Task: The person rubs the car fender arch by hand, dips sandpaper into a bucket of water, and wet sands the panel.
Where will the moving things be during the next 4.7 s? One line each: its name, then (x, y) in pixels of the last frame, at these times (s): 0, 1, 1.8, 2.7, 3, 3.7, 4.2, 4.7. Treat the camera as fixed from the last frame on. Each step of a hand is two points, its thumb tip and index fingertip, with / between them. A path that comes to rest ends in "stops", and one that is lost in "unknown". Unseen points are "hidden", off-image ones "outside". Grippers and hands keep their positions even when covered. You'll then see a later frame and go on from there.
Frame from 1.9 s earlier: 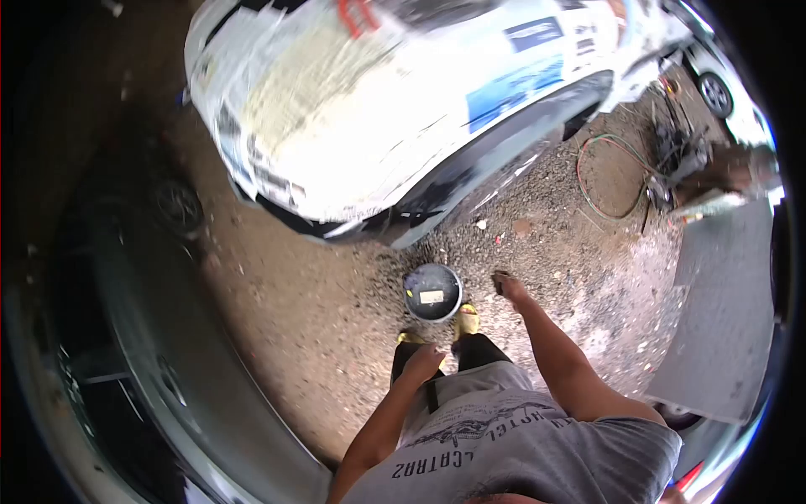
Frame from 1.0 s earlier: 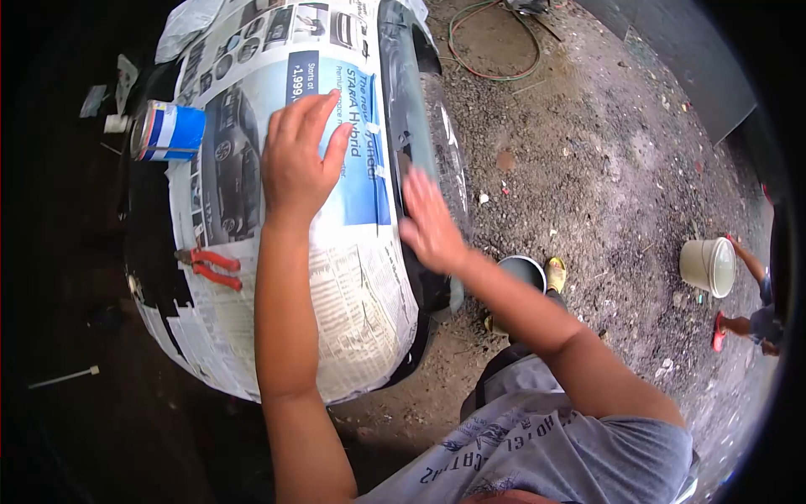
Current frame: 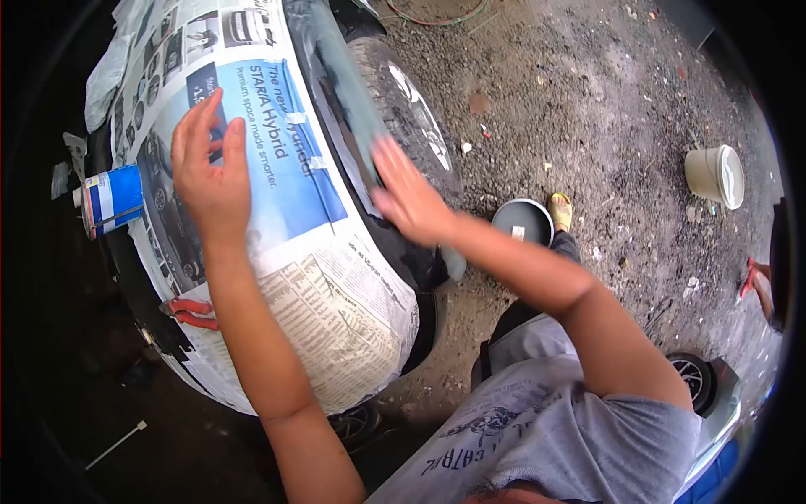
dark sandpaper piece: hidden hidden (432, 198) hidden hidden hidden (437, 269) (405, 209)
left hand: (237, 119)/(221, 90) (233, 119)/(221, 93) (230, 123)/(219, 98) (226, 135)/(214, 109) (237, 120)/(225, 96) (240, 138)/(222, 108) (235, 138)/(220, 109) (241, 141)/(225, 112)
right hand: (374, 195)/(377, 147) (393, 176)/(398, 149) (434, 178)/(410, 193) (366, 204)/(376, 151) (410, 294)/(402, 249) (386, 265)/(375, 221) (430, 307)/(417, 278) (395, 242)/(405, 194)

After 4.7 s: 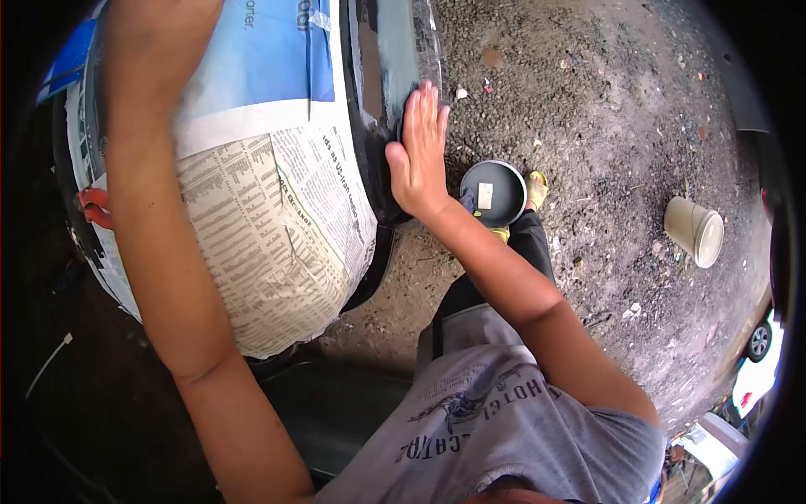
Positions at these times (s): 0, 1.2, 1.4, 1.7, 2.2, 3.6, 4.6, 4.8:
right hand: (382, 155)/(413, 102) (360, 186)/(375, 121) (349, 41)/outside (343, 136)/(343, 70) (343, 17)/outside outside outside outside

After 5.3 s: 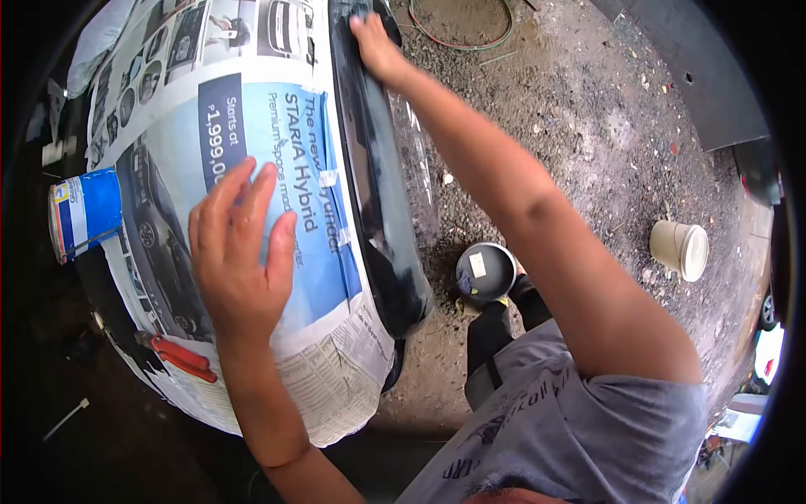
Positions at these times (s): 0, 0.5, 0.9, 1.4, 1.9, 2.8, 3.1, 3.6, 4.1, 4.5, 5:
dark sandpaper piece: hidden hidden (551, 322) (677, 235) (584, 260) (498, 265) (486, 265) (493, 259) (486, 301) (384, 185) (387, 213)
left hand: (272, 212)/(265, 165) (262, 206)/(242, 170) (224, 243)/(192, 215) (648, 263)/(644, 247) (544, 259)/(560, 244) (572, 234)/(575, 245) (562, 197)/(574, 213) (569, 199)/(577, 216) (583, 245)/(577, 259) (611, 265)/(609, 276) (606, 216)/(605, 228)
right hand: (353, 20)/(372, 13) (413, 317)/(426, 275) (564, 325)/(552, 303) (685, 239)/(672, 224) (615, 288)/(585, 279) (503, 261)/(497, 255) (492, 269)/(486, 267) (497, 256)/(495, 255) (494, 290)/(483, 304) (389, 170)/(366, 200) (397, 198)/(361, 223)

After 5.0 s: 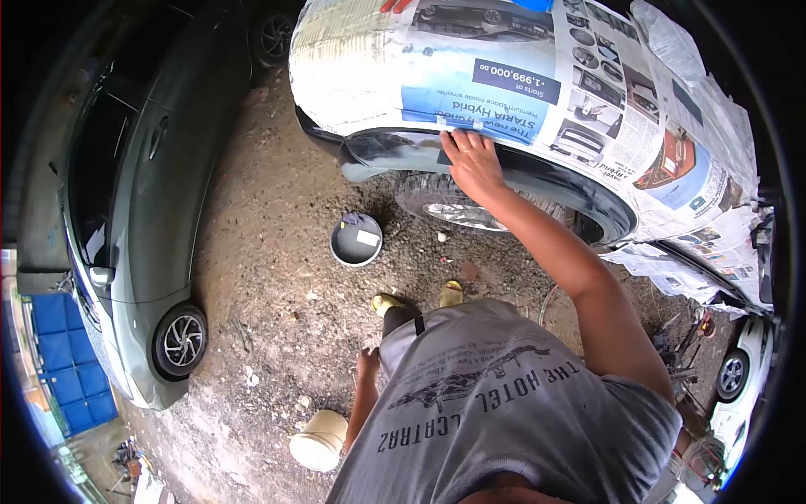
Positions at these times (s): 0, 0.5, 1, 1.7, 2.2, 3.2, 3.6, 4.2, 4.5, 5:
dark sandpaper piece: (447, 152) (479, 155) (406, 147) hidden hidden hidden hidden (536, 175) (570, 189) (516, 173)
left hand: (379, 346)/(367, 346) (372, 331)/(362, 331) (375, 354)/(369, 354) (356, 350)/(356, 353) (347, 328)/(345, 330) (345, 346)/(347, 349) (342, 314)/(340, 313) (374, 340)/(374, 340) (373, 342)/(370, 340) (372, 323)/(368, 321)
right hand: (453, 162)/(447, 135) (488, 161)/(481, 141) (412, 148)/(406, 130) (343, 154)/(345, 146) (378, 144)/(376, 133) (346, 150)/(347, 140) (401, 146)/(396, 127) (544, 182)/(538, 158) (571, 200)/(571, 171) (518, 181)/(517, 156)

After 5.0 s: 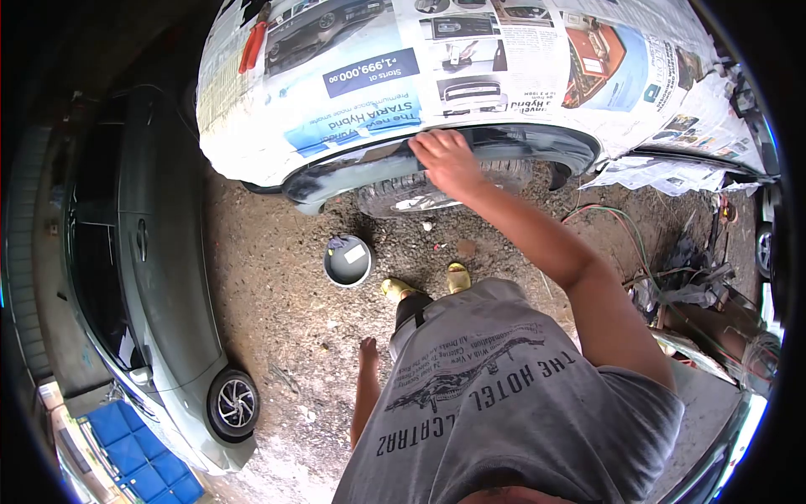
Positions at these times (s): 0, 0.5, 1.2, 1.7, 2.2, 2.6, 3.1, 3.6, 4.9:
dark sandpaper piece: (422, 157) (481, 143) (565, 141) (478, 144) (380, 158) (321, 180) (275, 200) (350, 267) (352, 264)
left hand: (374, 338)/(371, 336) (381, 334)/(380, 332) (379, 350)/(379, 349) (365, 345)/(370, 347) (329, 367)/(331, 366) (304, 357)/(306, 356) (333, 374)/(337, 374) (371, 315)/(366, 321) (350, 295)/(360, 255)
right hand: (428, 164)/(414, 141) (490, 147)/(476, 126) (558, 149)/(563, 125) (486, 150)/(484, 126) (378, 171)/(371, 148) (300, 197)/(291, 178) (276, 224)/(278, 214) (348, 268)/(352, 266) (352, 269)/(346, 264)

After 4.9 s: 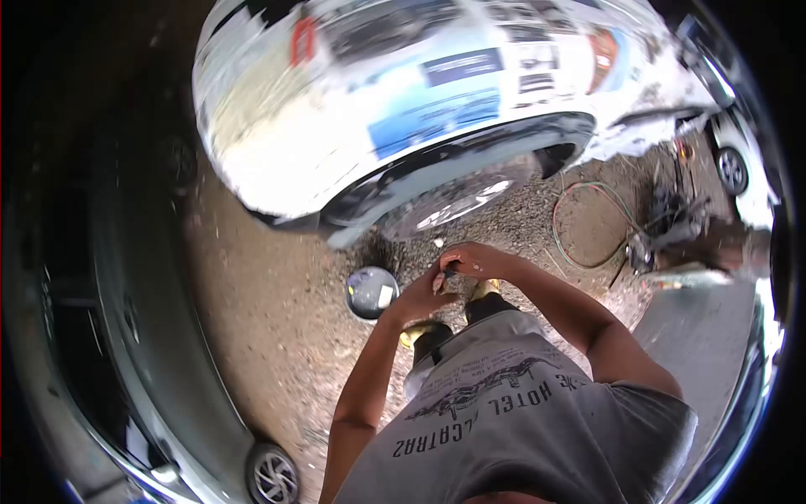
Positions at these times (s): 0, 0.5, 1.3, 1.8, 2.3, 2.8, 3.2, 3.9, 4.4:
dark sandpaper piece: (450, 267) (578, 175) hidden hidden hidden (557, 128) (558, 127) (569, 124) (561, 126)
left hand: (459, 300)/(451, 258) (568, 176)/(566, 170) (621, 49)/(622, 39) (615, 45)/(621, 34) (608, 45)/(616, 34) (609, 44)/(615, 31) stops
right hand: (454, 272)/(444, 269) (577, 204)/(578, 187) (528, 127)/(557, 128) (562, 113)/(580, 119) (551, 116)/(571, 118) (555, 122)/(573, 122) (560, 123)/(578, 120) stops

